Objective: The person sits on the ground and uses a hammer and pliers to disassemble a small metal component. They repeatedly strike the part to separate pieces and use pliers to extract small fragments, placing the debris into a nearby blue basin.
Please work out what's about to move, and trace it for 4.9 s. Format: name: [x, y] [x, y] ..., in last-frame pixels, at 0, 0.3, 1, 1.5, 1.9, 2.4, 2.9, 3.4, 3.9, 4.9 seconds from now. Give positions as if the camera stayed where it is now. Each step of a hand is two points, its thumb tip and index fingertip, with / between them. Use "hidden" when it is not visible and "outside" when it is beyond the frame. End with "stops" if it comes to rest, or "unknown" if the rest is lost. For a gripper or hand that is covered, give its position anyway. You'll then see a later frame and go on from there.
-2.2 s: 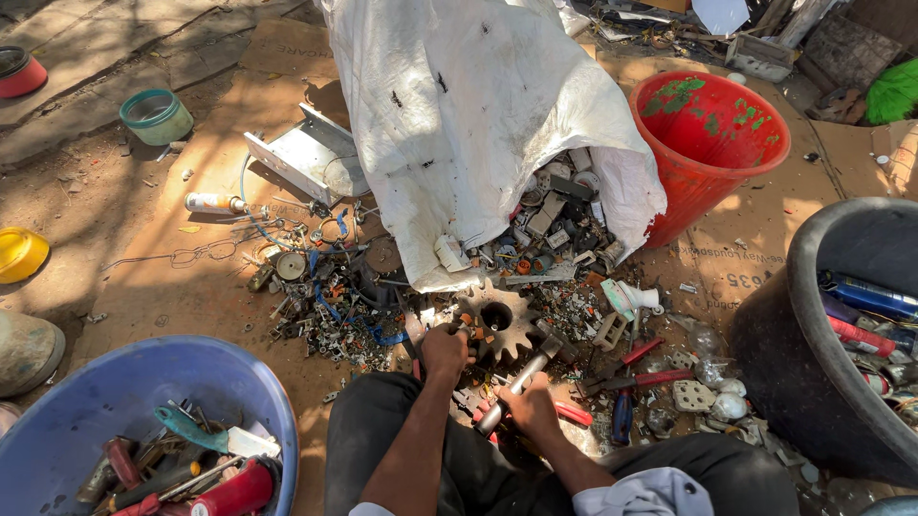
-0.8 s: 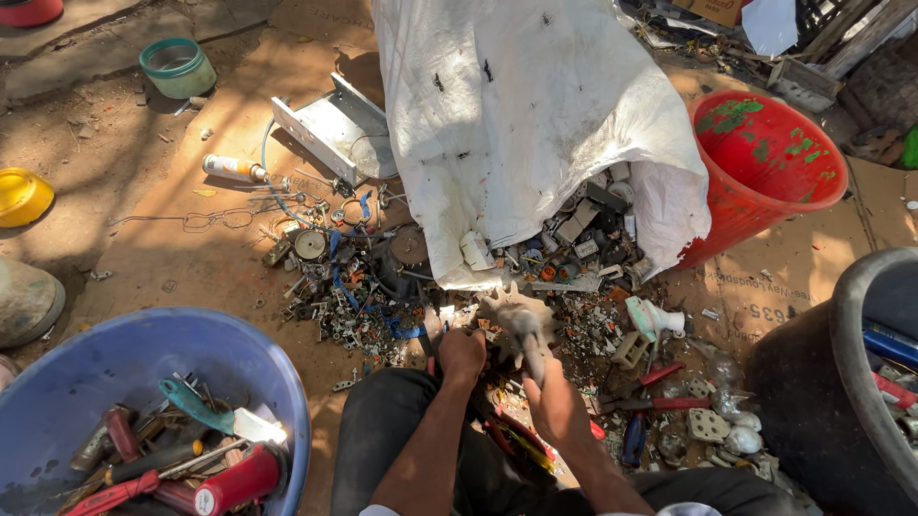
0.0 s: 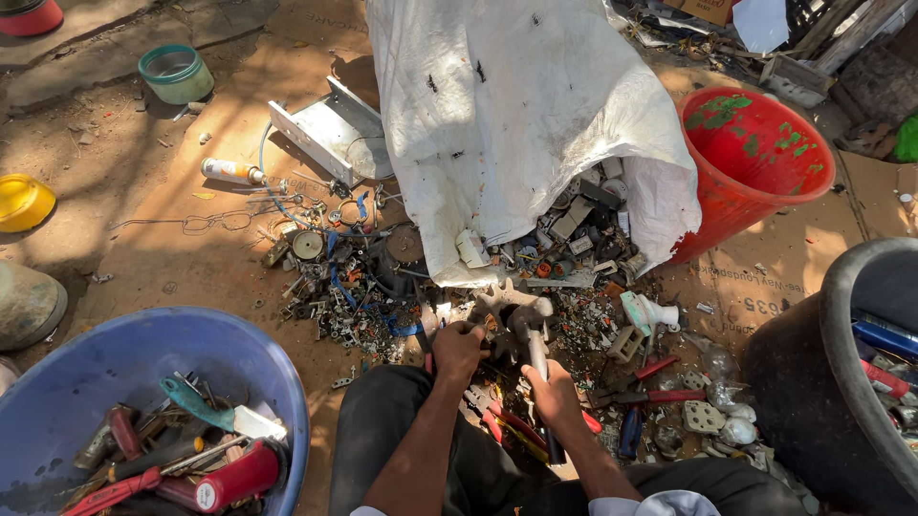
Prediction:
metal hammer with dark grip: [539, 365] [547, 368] [547, 360] [547, 373] [553, 391] [553, 391] [559, 364] [559, 363] [578, 378] [554, 388]
small dark metal component: [479, 331] [480, 330] [481, 331] [487, 337] [530, 369] hidden hidden hidden hidden hidden
left hand: [483, 327]/[480, 329] [481, 336]/[474, 332] [479, 335]/[476, 337] [481, 325]/[486, 324] [516, 352]/[522, 353] [437, 325]/[430, 317] [449, 329]/[441, 325] [472, 346]/[463, 333] [537, 375]/[528, 371] [488, 291]/[489, 291]
right hand: [529, 368]/[536, 375] [533, 368]/[540, 368] [532, 375]/[539, 370] [534, 369]/[534, 381] [537, 381]/[549, 365] [609, 380]/[608, 363] [553, 396]/[571, 389] [551, 393]/[568, 391] [559, 388]/[563, 396] [559, 270]/[561, 270]

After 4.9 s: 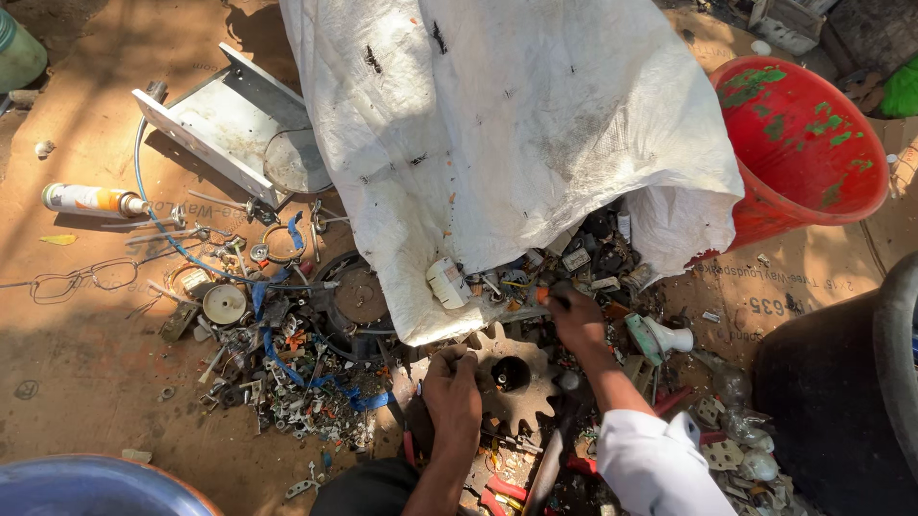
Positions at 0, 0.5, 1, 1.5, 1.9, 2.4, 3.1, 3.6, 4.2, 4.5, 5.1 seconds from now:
small orange plastic piece: [544, 294] [677, 504] hidden hidden hidden hidden hidden hidden hidden hidden hidden
small white cylindrical part: hidden hidden hidden hidden [545, 340] [568, 451] [580, 506] [574, 501] [578, 493] [576, 495] hidden
left hand: [469, 356]/[470, 353] [466, 362]/[464, 359] [471, 372]/[469, 364] [468, 360]/[467, 356] [490, 368]/[490, 356] [567, 468]/[574, 453] [562, 483]/[569, 511] [557, 477]/[561, 509] [562, 483]/[568, 492] [567, 498]/[571, 487] [448, 424]/[447, 407]
right hand: [551, 307]/[551, 304] [686, 490]/[670, 468] outside/[632, 491] [491, 306]/[509, 289] [559, 340]/[544, 338] [586, 475]/[584, 449] outside outside outside/[586, 494] outside/[585, 490] [583, 513]/[578, 487]

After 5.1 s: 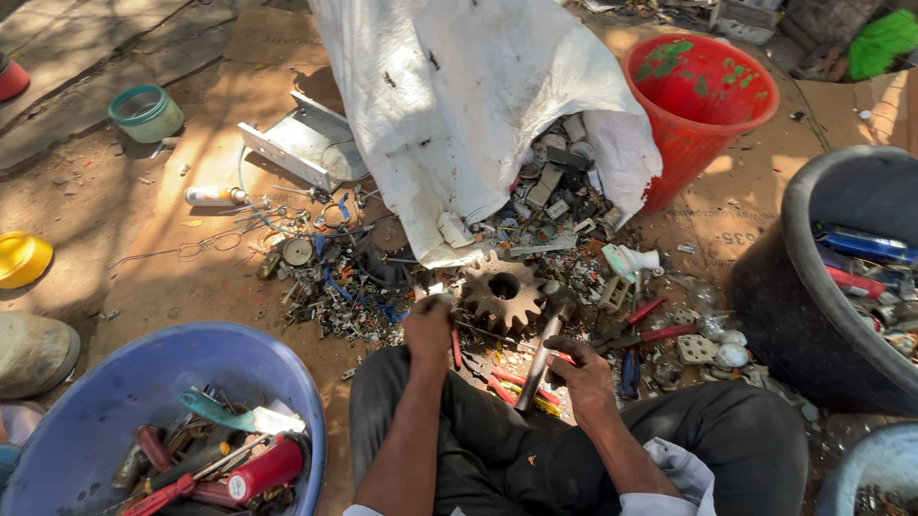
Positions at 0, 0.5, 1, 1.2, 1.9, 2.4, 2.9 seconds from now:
left hand: [447, 305]/[447, 296] [457, 293]/[464, 298] [451, 274]/[437, 265] [459, 265]/[448, 260] [463, 274]/[462, 268] [463, 277]/[463, 274] [500, 277]/[509, 264]
right hand: [548, 358]/[546, 344] [546, 358]/[541, 356] [555, 310]/[559, 296] [535, 251]/[538, 243] [549, 238]/[554, 234] [510, 223]/[519, 221] [524, 283]/[528, 275]

